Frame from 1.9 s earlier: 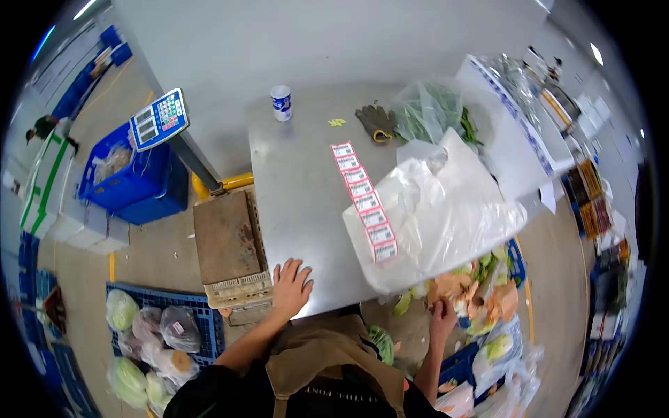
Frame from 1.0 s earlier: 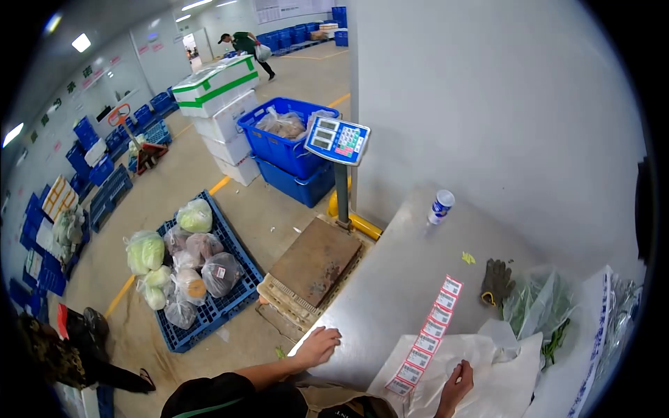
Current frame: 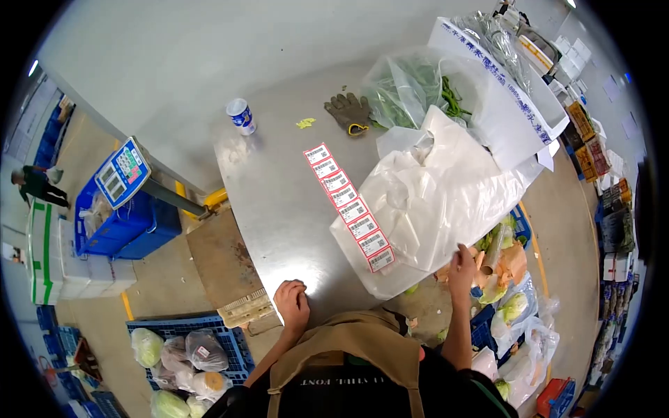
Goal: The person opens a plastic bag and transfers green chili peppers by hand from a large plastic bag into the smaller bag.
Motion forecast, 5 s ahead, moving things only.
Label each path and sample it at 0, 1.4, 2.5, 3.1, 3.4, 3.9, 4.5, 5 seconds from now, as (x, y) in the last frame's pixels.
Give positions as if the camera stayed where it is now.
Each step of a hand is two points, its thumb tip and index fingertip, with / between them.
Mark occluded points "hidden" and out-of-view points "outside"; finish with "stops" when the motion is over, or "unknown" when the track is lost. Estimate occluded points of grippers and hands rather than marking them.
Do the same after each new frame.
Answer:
stack of large white plastic bags: (434, 204) (441, 192) (438, 193) (448, 197) (455, 200) (461, 193) (446, 193) (461, 185)
left hand: (302, 293)/(303, 289) (371, 270)/(372, 264) (381, 253)/(384, 248) (406, 249)/(410, 241) (436, 206)/(446, 189) (422, 198)/(426, 183) (375, 234)/(368, 226) (346, 206)/(336, 201)
right hand: (457, 255)/(461, 245) (463, 201)/(466, 204) (459, 221)/(463, 220) (483, 205)/(484, 211) (478, 219)/(478, 221) (497, 199)/(494, 193) (503, 182)/(507, 169) (500, 143)/(498, 136)

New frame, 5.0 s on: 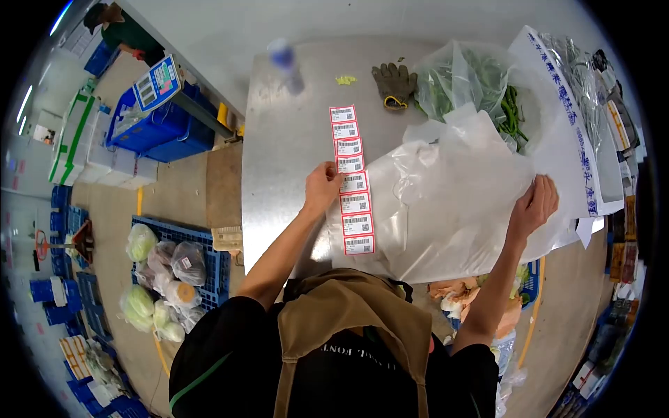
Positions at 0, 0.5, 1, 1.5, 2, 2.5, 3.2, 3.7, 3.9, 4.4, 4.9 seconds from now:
stack of large white plastic bags: (450, 204) (445, 205) (447, 209) (475, 229) (506, 229) (455, 205) (413, 200) (402, 211) (435, 218) (444, 208) (457, 212)
small translucent plastic bag: hidden hidden hidden hidden hidden (526, 246) (510, 235) (522, 239) (514, 237) (527, 254) (518, 284)
left hand: (341, 175)/(334, 167) (334, 169)/(330, 163) (345, 216)/(347, 210) (435, 301)/(446, 295) (521, 264)/(536, 243) (512, 220)/(512, 203) (493, 207)/(488, 186) (486, 197)/(477, 176) (509, 212)/(502, 192) (507, 211)/(505, 193) (512, 219)/(512, 207)
right hand: (536, 183)/(537, 172) (509, 211)/(514, 196) (500, 296)/(505, 291) (481, 268)/(474, 265) (549, 238)/(556, 232) (514, 252)/(518, 254) (502, 237)/(497, 237) (514, 239)/(507, 241) (500, 244)/(493, 244) (507, 269)/(500, 273) (492, 315)/(489, 314)

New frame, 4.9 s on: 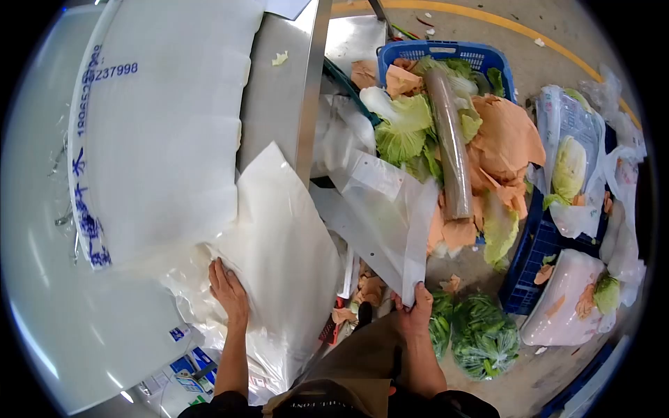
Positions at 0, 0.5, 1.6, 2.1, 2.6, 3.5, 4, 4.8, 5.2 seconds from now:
stack of large white plastic bags: (272, 272) (253, 288) stops
small translucent plastic bag: (382, 219) (390, 310) outside outside outside outside outside outside outside
left hand: (231, 276)/(222, 265) (371, 286)/(378, 280) outside outside outside outside outside outside outside
right hand: (423, 281)/(409, 296) (401, 382)/(395, 388) outside outside outside outside outside outside outside

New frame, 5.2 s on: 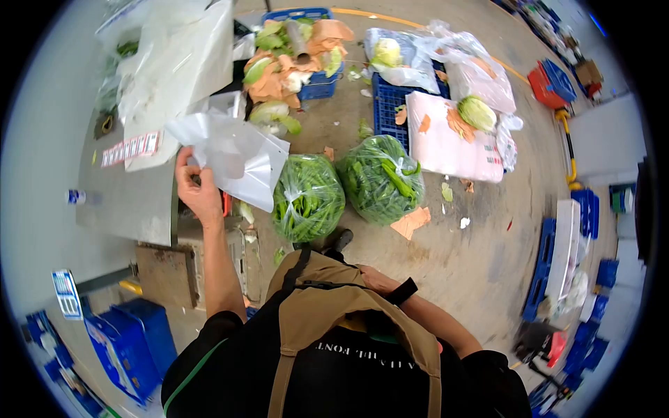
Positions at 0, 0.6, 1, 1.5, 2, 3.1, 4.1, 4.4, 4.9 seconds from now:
small translucent plastic bag: (235, 155) (229, 230) (234, 262) (232, 263) (267, 260) (273, 245) (279, 229) stops
large bag of green chili peppers: (306, 198) (306, 198) (306, 198) (306, 198) (306, 198) (296, 187) (294, 183) stops
small dark utility knife: hidden hidden hidden (315, 201) (289, 203) hidden hidden (299, 197) (305, 191)
left hand: (206, 170)/(203, 174) (246, 238)/(242, 234) (274, 248)/(274, 240) (304, 229)/(309, 216) (286, 222)/(291, 217) (292, 217)/(283, 211) (299, 216)/(297, 214) (290, 218)/(288, 216) (300, 200)/(297, 201)
right hand: (347, 280)/(340, 271) (322, 280)/(317, 275) (349, 297)/(344, 295) (326, 213)/(325, 219) (291, 215)/(287, 205) (310, 202)/(311, 208) (302, 200)/(304, 204) (300, 199)/(303, 204) (308, 187)/(313, 191)

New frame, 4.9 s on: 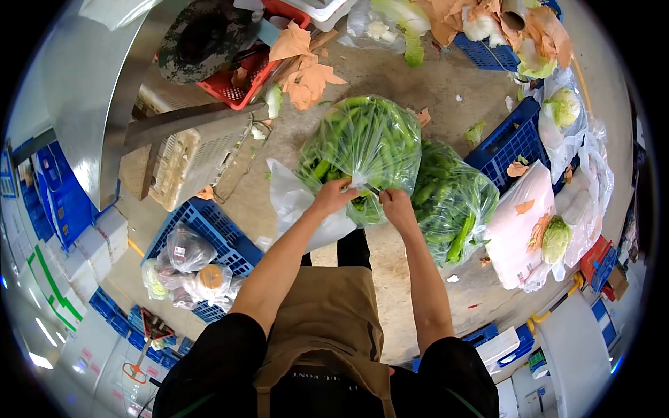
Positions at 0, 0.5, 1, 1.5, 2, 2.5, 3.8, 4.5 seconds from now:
small translucent plastic bag: (300, 209) (305, 221) (290, 220) (292, 223) (282, 238) (333, 343) (205, 275) (238, 178)
large bag of green chili peppers: (361, 157) (364, 158) (363, 159) (366, 165) (369, 169) (369, 169) (369, 169) (362, 167)
left hand: (356, 192)/(351, 181) (347, 203)/(344, 204) (318, 237)/(317, 233) (321, 238)/(321, 234) (355, 261)/(359, 239) (427, 329)/(429, 316) (216, 249)/(229, 216) (301, 222)/(309, 197)
right hand: (383, 192)/(383, 199) (350, 180)/(351, 190) (353, 208)/(351, 216) (381, 192)/(378, 202) (421, 262)/(424, 259) (437, 373)/(430, 362) outside (367, 241)/(397, 221)

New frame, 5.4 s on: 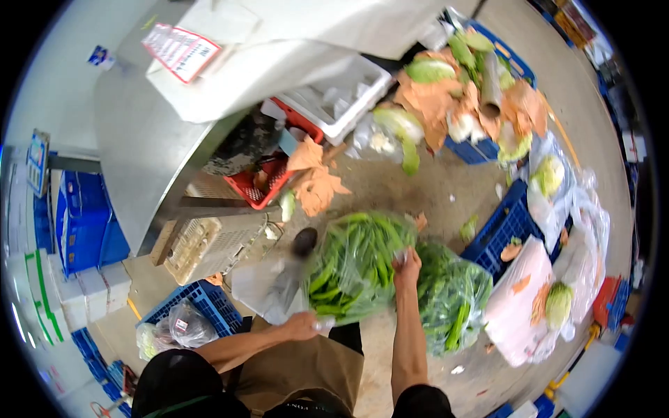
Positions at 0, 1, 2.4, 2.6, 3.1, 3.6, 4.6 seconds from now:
small translucent plastic bag: (270, 289) hidden hidden hidden (150, 87) (158, 111) (64, 96)
large bag of green chili peppers: (355, 266) hidden hidden outside outside outside outside
strip of red barcode labels: (178, 49) (178, 49) (178, 49) (178, 49) (178, 49) (138, 49) (88, 32)

